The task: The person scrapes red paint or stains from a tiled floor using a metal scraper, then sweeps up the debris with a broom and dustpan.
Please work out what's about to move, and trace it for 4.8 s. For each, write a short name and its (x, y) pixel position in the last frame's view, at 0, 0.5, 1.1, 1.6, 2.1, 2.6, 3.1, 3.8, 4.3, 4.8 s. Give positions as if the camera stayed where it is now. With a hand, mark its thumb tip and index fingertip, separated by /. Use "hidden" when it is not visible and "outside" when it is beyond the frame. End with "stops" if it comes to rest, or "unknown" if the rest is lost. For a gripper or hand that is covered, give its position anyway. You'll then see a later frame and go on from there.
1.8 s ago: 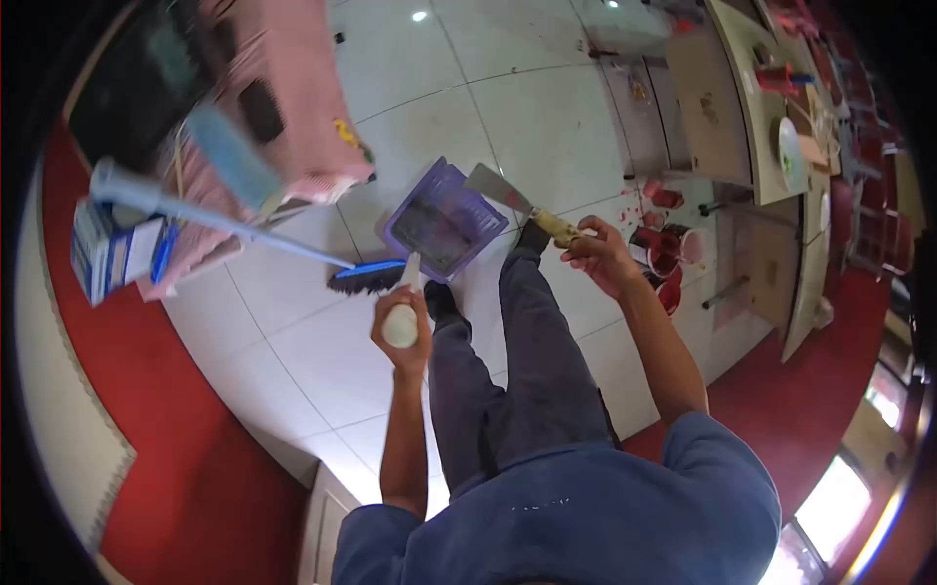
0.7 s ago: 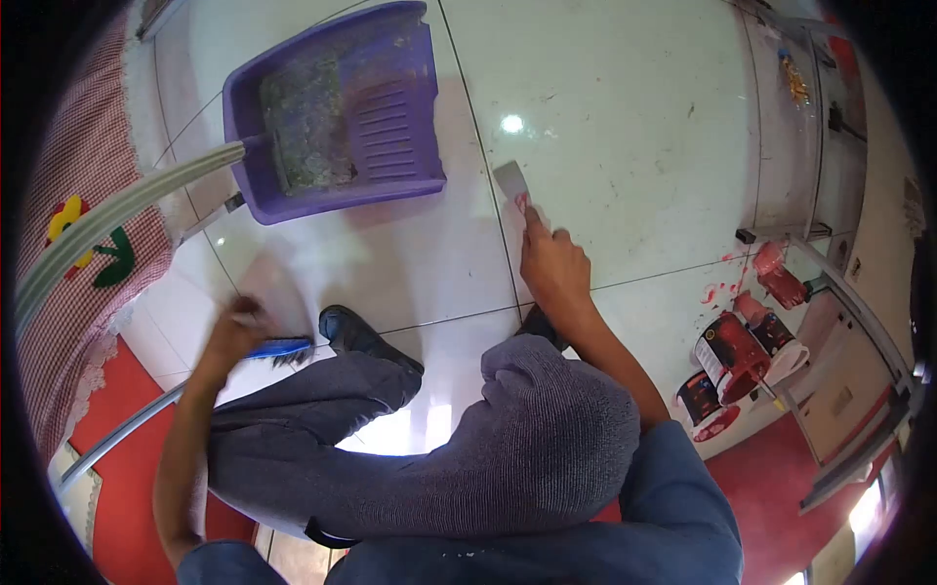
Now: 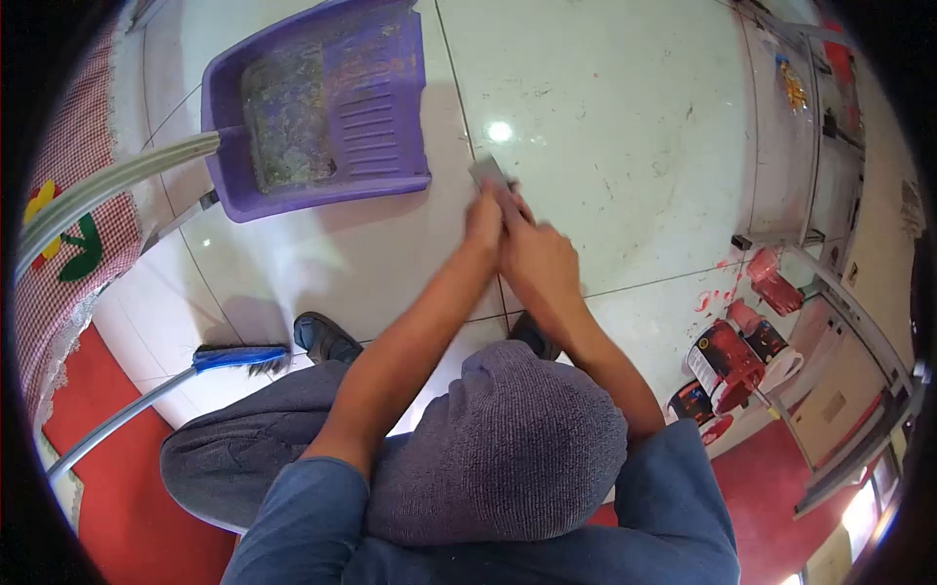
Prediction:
metal scraper with wooden handle: (498, 187) (519, 207) (509, 214) (494, 169) (504, 181) (517, 166) (544, 134) (549, 118) (560, 122) (568, 132)
left hand: (486, 180)/(515, 184) (520, 199)/(542, 213) (506, 204)/(524, 217) (494, 161)/(509, 175) (500, 173)/(516, 185) (522, 163)/(536, 177) (545, 132)/(562, 153) (563, 124)/(576, 126) (566, 124)/(578, 130) (574, 124)/(584, 130)
right hand: (510, 225)/(509, 198) (532, 255)/(534, 234) (520, 267)/(525, 242) (494, 221)/(507, 185) (509, 231)/(521, 214) (533, 214)/(534, 187) (555, 174)/(559, 156) (567, 137)/(573, 155) (579, 151)/(582, 149) (578, 134)/(587, 150)

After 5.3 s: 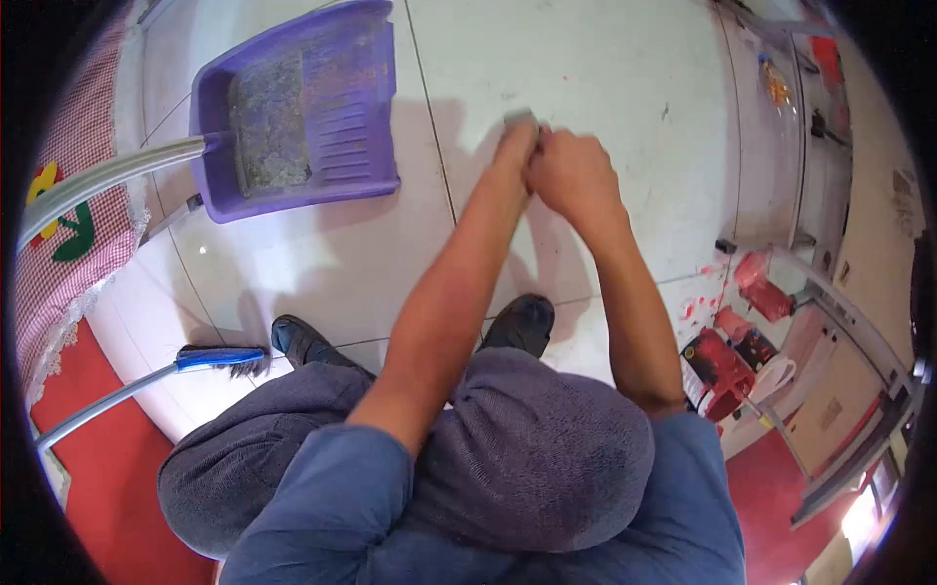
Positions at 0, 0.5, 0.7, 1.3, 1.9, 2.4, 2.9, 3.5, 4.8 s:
metal scraper with wooden handle: (524, 129) (525, 143) (531, 245) (553, 288) (567, 265) (596, 281) (617, 272) (600, 285) (618, 285)
left hand: (536, 124)/(543, 124) (535, 167)/(542, 177) (540, 235)/(549, 253) (556, 280)/(565, 297) (563, 253)/(573, 267) (594, 273)/(600, 288) (604, 276)/(605, 293) (597, 285)/(599, 305) (617, 285)/(620, 298)
right hand: (538, 139)/(552, 157) (539, 179)/(542, 177) (541, 270)/(542, 243) (565, 317)/(572, 291) (584, 290)/(579, 287) (597, 329)/(599, 316) (618, 322)/(618, 307) (600, 328)/(595, 320) (628, 315)/(622, 313)

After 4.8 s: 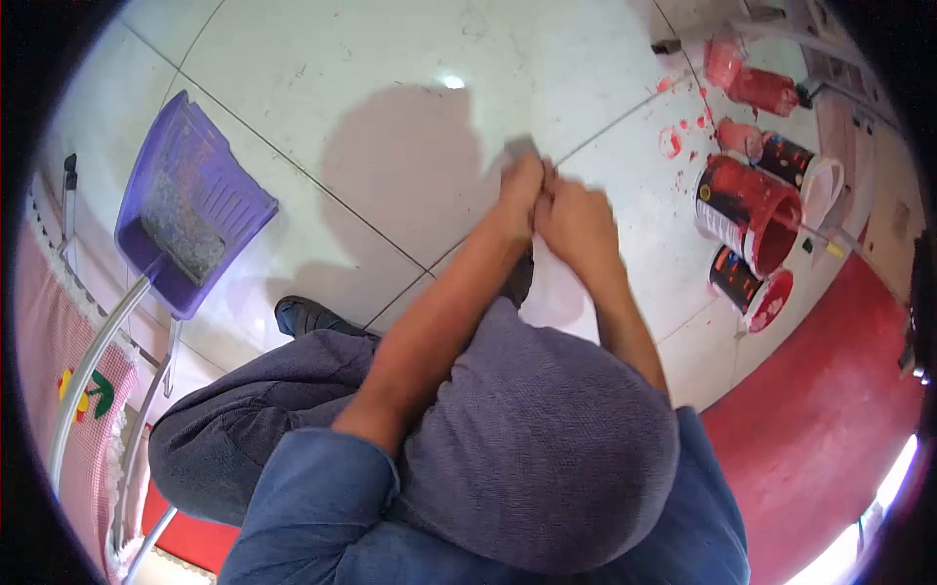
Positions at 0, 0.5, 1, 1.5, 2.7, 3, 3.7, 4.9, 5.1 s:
metal scraper with wooden handle: (526, 156) (483, 41) (484, 90) (475, 74) (487, 42) (472, 33) (447, 101) (358, 72) (334, 56)
left hand: (536, 156)/(547, 170) (498, 40)/(513, 46) (491, 77)/(519, 86) (490, 66)/(519, 74) (487, 36)/(510, 41) (475, 30)/(502, 37) (452, 94)/(476, 99) (370, 66)/(387, 61) (345, 46)/(363, 40)
right hand: (544, 186)/(545, 186) (504, 57)/(514, 73) (474, 97)/(492, 97) (494, 98)/(501, 101) (521, 63)/(518, 55) (512, 56)/(507, 50) (480, 125)/(473, 114) (375, 75)/(374, 71) (356, 56)/(359, 50)

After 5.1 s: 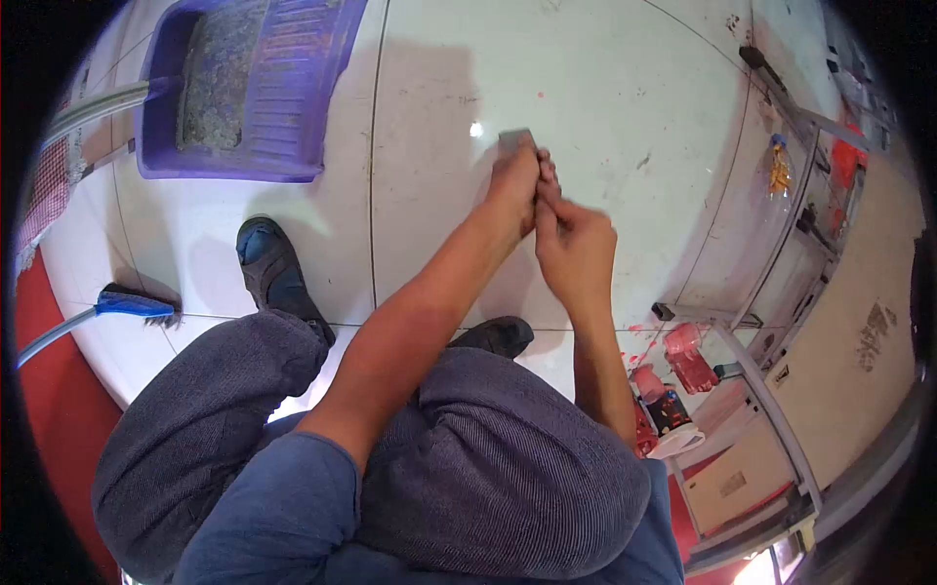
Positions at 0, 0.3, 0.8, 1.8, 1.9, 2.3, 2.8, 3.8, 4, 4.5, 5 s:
metal scraper with wooden handle: (520, 151) (533, 136) (553, 99) (472, 131) (465, 110) (437, 88) (413, 156) (683, 204) (713, 295) (657, 329) (652, 261)
left hand: (525, 139)/(543, 161) (534, 129)/(554, 150) (557, 97)/(577, 123) (480, 118)/(501, 139) (476, 101)/(497, 121) (446, 77)/(463, 92) (420, 146)/(439, 165) (574, 277)/(587, 241) (540, 233)/(555, 192) (597, 197)/(616, 164) (496, 218)/(500, 214)
right hand: (546, 203)/(545, 188) (559, 190)/(557, 176) (582, 154)/(579, 148) (496, 167)/(490, 153) (502, 158)/(497, 151) (465, 128)/(459, 122) (440, 208)/(439, 202) (682, 254)/(680, 231) (706, 326)/(708, 305) (642, 360)/(649, 339) (650, 278)/(642, 269)

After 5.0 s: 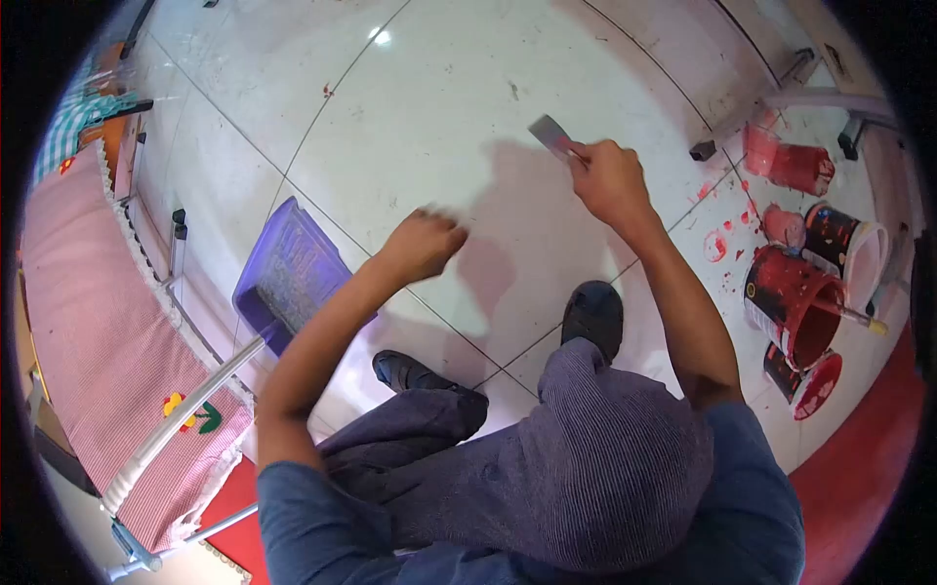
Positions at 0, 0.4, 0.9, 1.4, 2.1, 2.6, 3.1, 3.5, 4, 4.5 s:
metal scraper with wooden handle: (564, 146) (542, 111) (533, 143) (515, 162) (517, 133) (527, 112) (519, 114) (509, 151) (549, 167) (609, 246)
left hand: (450, 247)/(450, 242) (447, 270)/(443, 267) (437, 266)/(430, 253) (455, 168)/(420, 143) (491, 153)/(537, 165) (527, 100)/(553, 97) (525, 105)/(550, 107) (517, 146)/(532, 143) (556, 166)/(573, 176) (607, 241)/(621, 255)
right hand: (577, 158)/(573, 158) (557, 120)/(558, 115) (545, 155)/(545, 146) (536, 179)/(537, 167) (532, 148)/(538, 141) (538, 125)/(553, 130) (544, 135)/(559, 141) (505, 162)/(513, 161) (576, 212)/(572, 199) (620, 283)/(635, 243)

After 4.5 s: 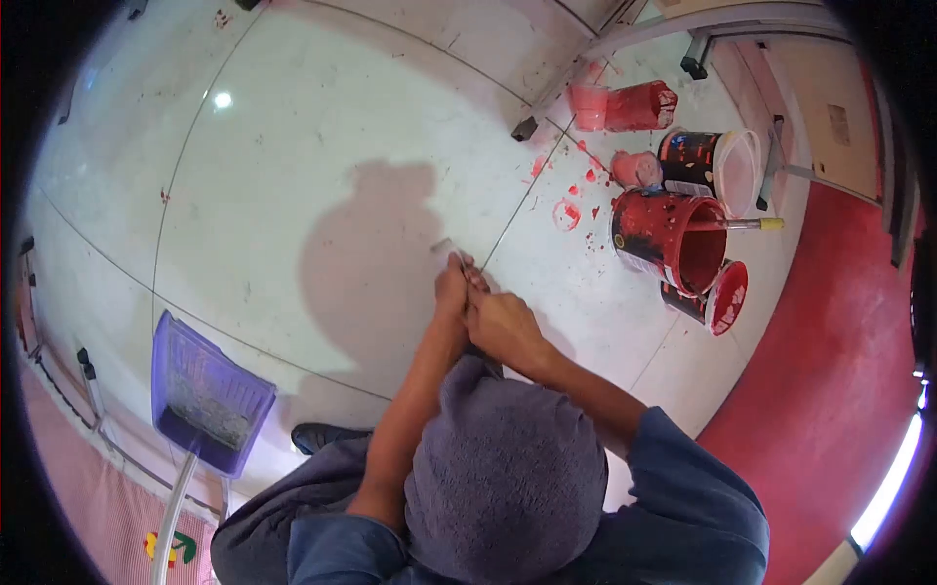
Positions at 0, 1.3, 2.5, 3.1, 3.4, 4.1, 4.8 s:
metal scraper with wooden handle: (452, 259) (478, 251) (389, 260) (377, 261) (377, 260) (373, 260) (386, 259)
pink paint-stained plastic cup: (589, 105) (589, 105) (592, 117) (647, 115) (694, 161) (650, 161) (665, 159)
left hand: (453, 252)/(470, 260) (475, 207)/(490, 222) (370, 216)/(387, 223) (357, 221)/(375, 226) (358, 219)/(376, 224) (351, 222)/(370, 227) (363, 222)/(385, 224)
right hand: (470, 293)/(472, 249) (516, 276)/(506, 265) (609, 102)/(601, 88) (679, 115)/(677, 110) (723, 166)/(723, 169) (652, 171)/(658, 169) (573, 222)/(593, 200)

